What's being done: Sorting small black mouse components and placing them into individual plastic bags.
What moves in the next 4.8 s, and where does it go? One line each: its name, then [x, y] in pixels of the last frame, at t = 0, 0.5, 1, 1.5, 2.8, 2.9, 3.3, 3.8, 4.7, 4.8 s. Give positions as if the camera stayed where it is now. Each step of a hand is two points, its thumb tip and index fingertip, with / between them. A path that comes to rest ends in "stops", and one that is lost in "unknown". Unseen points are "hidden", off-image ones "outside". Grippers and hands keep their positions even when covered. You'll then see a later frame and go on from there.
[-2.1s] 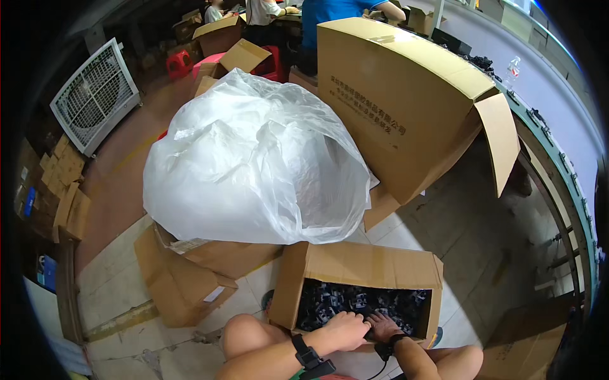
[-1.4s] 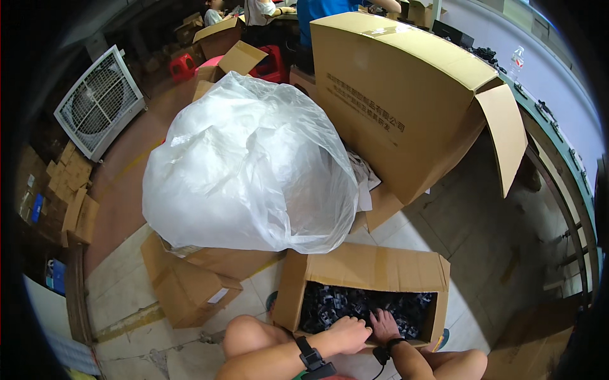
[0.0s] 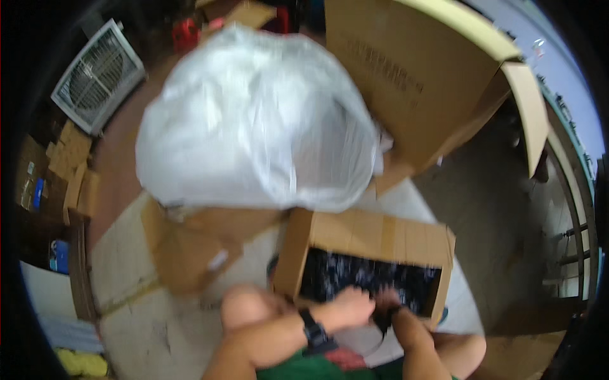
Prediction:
small clear plastic bag: hidden hidden hidden [382, 285] [392, 294] [395, 296] [403, 298] [410, 286] [394, 284] [395, 284]
left hand: [367, 321]/[367, 308] [393, 300]/[384, 263] [366, 277]/[363, 259] [377, 268]/[376, 259] [385, 286]/[388, 272] [386, 286]/[388, 272] [394, 271]/[402, 264] [401, 300]/[402, 286] [387, 273]/[385, 272] [387, 273]/[386, 272]
right hand: [376, 310]/[379, 301] [385, 304]/[389, 299] [380, 303]/[382, 301] [391, 291]/[392, 279] [404, 283]/[400, 276] [406, 284]/[403, 280] [429, 272]/[412, 272] [428, 281]/[423, 273] [408, 294]/[413, 285] [410, 293]/[414, 283]

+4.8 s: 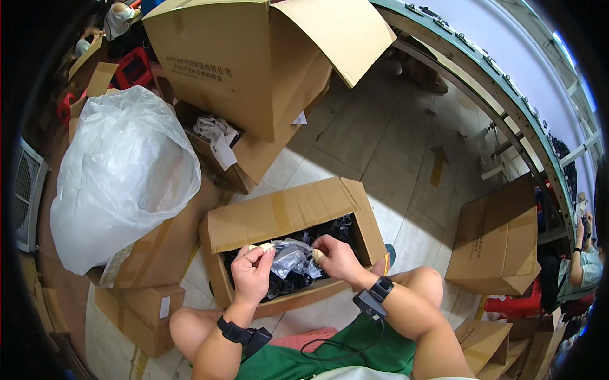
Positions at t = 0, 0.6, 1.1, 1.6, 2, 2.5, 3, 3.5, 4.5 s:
small clear plastic bag: [290, 256] [299, 253] [289, 259] [256, 251] [250, 259] [273, 269] [285, 270] [268, 261] [266, 260]
small clear plastic bag: hidden hidden hidden hidden [300, 271] [287, 257] [295, 252] [299, 238] [310, 245]
left hand: [272, 251]/[270, 251] [280, 261]/[279, 259] [292, 258]/[286, 245] [265, 249]/[264, 250] [260, 255]/[255, 265] [293, 273]/[279, 254] [297, 272]/[287, 265] [281, 258]/[276, 262] [277, 257]/[270, 256]
right hand: [314, 257]/[315, 246] [320, 247]/[317, 241] [307, 255]/[302, 254] [307, 283]/[300, 271] [304, 273]/[302, 267] [296, 255]/[290, 248] [298, 268]/[300, 245] [314, 245]/[310, 235] [318, 254]/[315, 249]

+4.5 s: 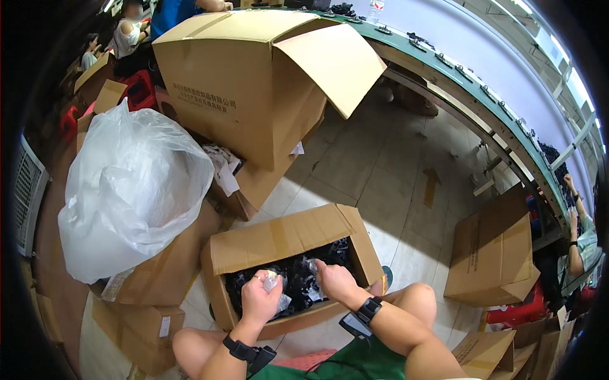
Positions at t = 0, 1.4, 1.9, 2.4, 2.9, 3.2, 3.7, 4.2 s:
small clear plastic bag: [271, 283] [265, 277] [237, 273] [249, 277] [278, 296] [280, 291] [289, 293] [289, 297]
small clear plastic bag: [312, 269] [284, 298] hidden hidden hidden hidden hidden hidden
small clear plastic bag: hidden hidden [286, 279] [280, 279] [286, 273] [293, 277] [300, 282] [301, 285]
left hand: [282, 280]/[275, 279] [267, 275]/[264, 268] [240, 268]/[235, 266] [257, 271]/[247, 268] [291, 284]/[284, 275] [292, 292]/[285, 274] [308, 301]/[293, 280] [298, 295]/[291, 289]
right hand: [320, 277]/[317, 273] [274, 274]/[270, 272] [297, 296]/[289, 290] [289, 279]/[290, 274] [296, 270]/[291, 264] [290, 289]/[291, 268] [305, 294]/[296, 268] [309, 292]/[313, 283]

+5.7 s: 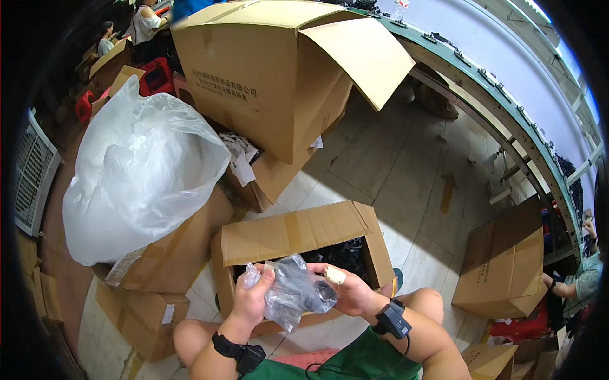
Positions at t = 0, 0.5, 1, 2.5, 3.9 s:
small clear plastic bag: [271, 296] [279, 298] [273, 289] [235, 257] [295, 286]
small clear plastic bag: [309, 287] [304, 275] [318, 268] hidden hidden
small clear plastic bag: [281, 269] [281, 269] [281, 269] [285, 267] [308, 260]
left hand: [269, 270]/[274, 270] [277, 270]/[282, 272] [268, 260]/[272, 265] [239, 248]/[240, 249] [304, 288]/[302, 285]
right hand: [328, 268]/[305, 268] [323, 278]/[319, 276] [333, 272]/[328, 263] [292, 284]/[283, 272] [318, 273]/[317, 269]

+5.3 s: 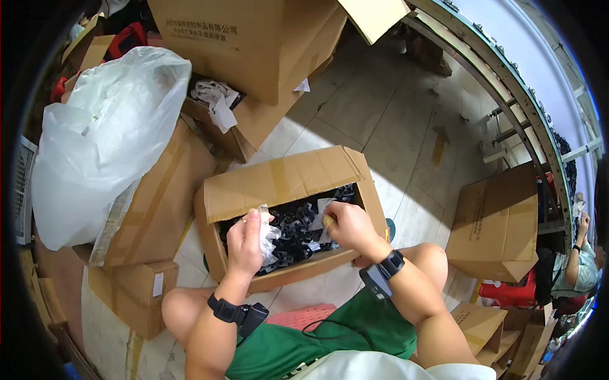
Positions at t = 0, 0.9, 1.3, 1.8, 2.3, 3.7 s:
small clear plastic bag: [265, 236] [267, 229] [273, 224] [272, 228] [277, 234] [231, 212]
small clear plastic bag: [322, 215] [316, 226] [314, 224] [288, 214] [287, 211] hidden
left hand: [258, 213]/[270, 220] [272, 225]/[263, 205] [264, 222]/[269, 214] [265, 223]/[270, 213] [263, 230]/[273, 210] [230, 202]/[233, 196]
right hand: [330, 218]/[330, 216] [321, 219]/[322, 219] [319, 220]/[321, 221] [298, 242]/[293, 238] [275, 245]/[274, 217] [309, 228]/[326, 220]

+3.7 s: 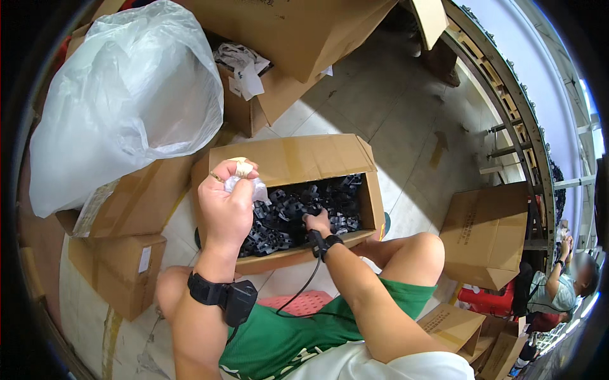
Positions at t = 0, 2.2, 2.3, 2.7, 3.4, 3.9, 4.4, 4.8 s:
small clear plastic bag: hidden hidden hidden hidden hidden [273, 187] [275, 172] [280, 184]
black plastic mouse component: hidden [115, 226] [115, 226] hidden hidden [123, 193] [186, 182] hidden
left hand: [246, 179]/[252, 173] [175, 230]/[175, 229] [175, 243]/[171, 240] [183, 237]/[171, 227] [199, 192]/[192, 186] [164, 209]/[152, 194] [202, 224]/[207, 194] [262, 203]/[253, 176]
right hand: [304, 214]/[320, 207] [313, 220]/[319, 215] [304, 224]/[312, 221] [301, 231]/[305, 221] [291, 186]/[298, 184] [277, 188]/[278, 174] [274, 162]/[280, 152] [285, 166]/[280, 160]

